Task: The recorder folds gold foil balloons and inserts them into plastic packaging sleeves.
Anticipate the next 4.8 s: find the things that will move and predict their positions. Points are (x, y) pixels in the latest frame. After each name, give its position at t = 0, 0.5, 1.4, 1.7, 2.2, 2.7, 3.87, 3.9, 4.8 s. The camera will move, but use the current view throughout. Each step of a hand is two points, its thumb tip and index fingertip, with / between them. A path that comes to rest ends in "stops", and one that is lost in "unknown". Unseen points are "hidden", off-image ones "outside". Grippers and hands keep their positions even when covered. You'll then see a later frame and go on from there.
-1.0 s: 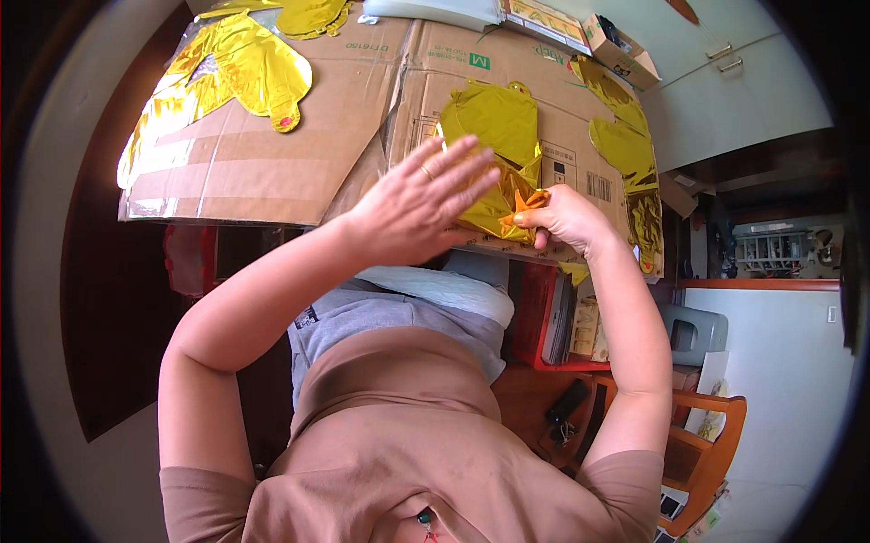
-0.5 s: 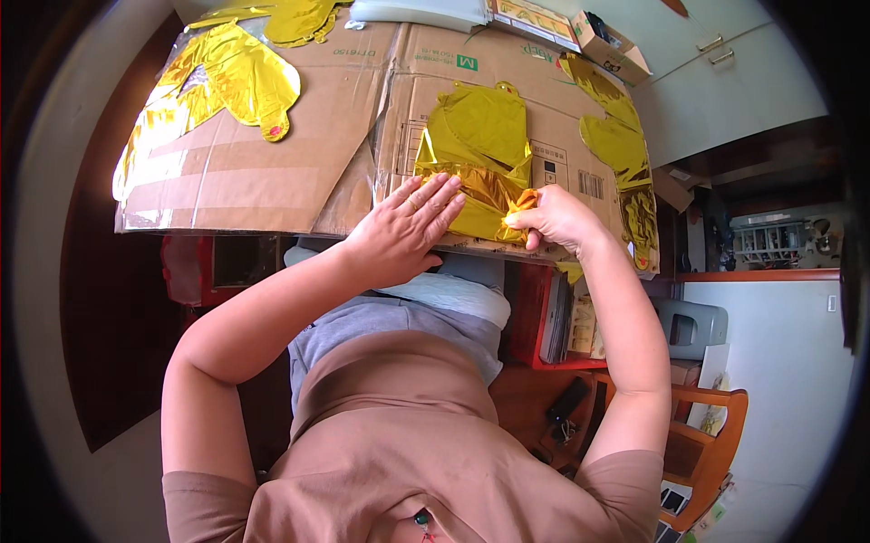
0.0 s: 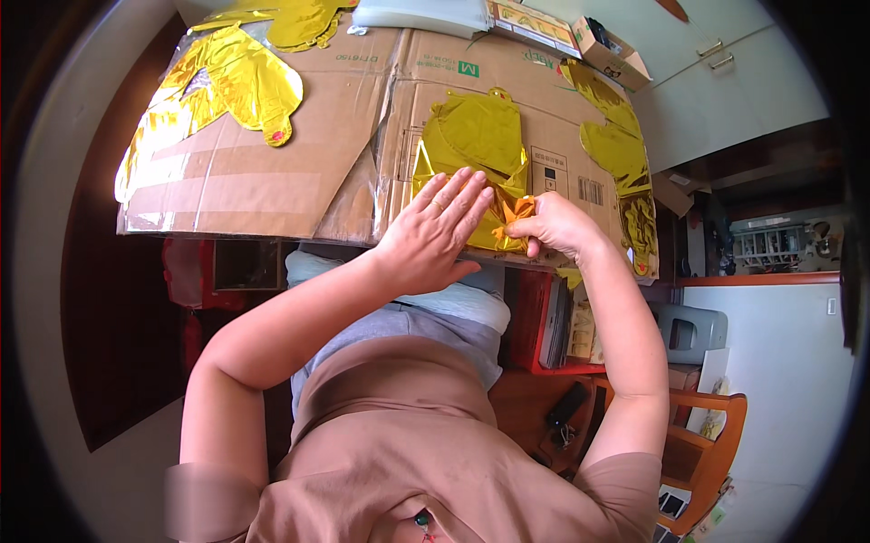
gold foil balloon: (473, 168) (473, 170) (477, 166) (476, 168) (475, 165) (477, 176) (484, 189) stops
left hand: (473, 267)/(485, 189) (468, 265)/(470, 191) (461, 265)/(458, 191) (452, 268)/(461, 199) (445, 288)/(450, 221) (426, 275)/(452, 221) (421, 231)/(435, 218) stops
right hand: (507, 230)/(510, 229) (524, 217)/(531, 218) (471, 233)/(503, 187) (472, 237)/(506, 190) unknown

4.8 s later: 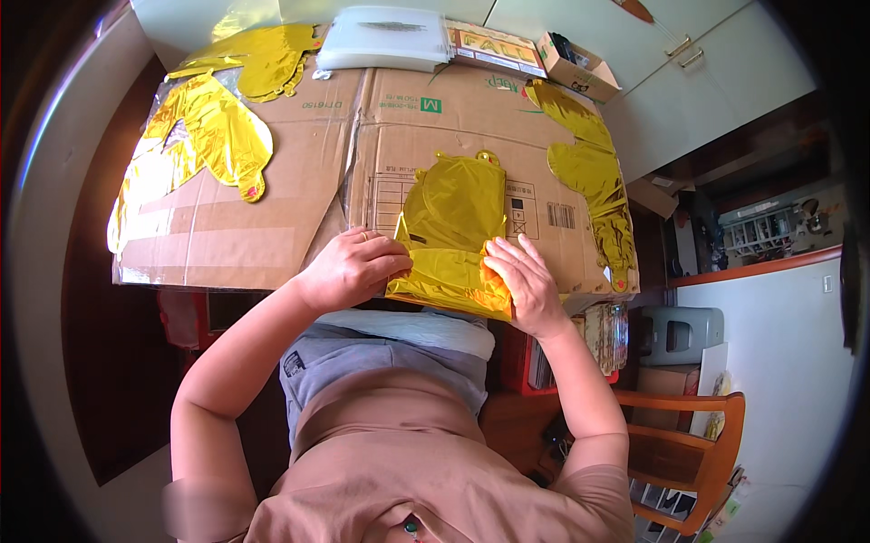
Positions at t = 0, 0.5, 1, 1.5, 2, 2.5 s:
left hand: (395, 274)/(406, 263) (393, 273)/(406, 263) (392, 283)/(408, 269) (438, 317)/(457, 293) (454, 324)/(485, 298) (449, 311)/(480, 291)
right hand: (501, 276)/(490, 258) (497, 283)/(494, 266) (533, 272)/(520, 253) (500, 266)/(503, 254) (515, 288)/(521, 292) (482, 301)/(475, 312)

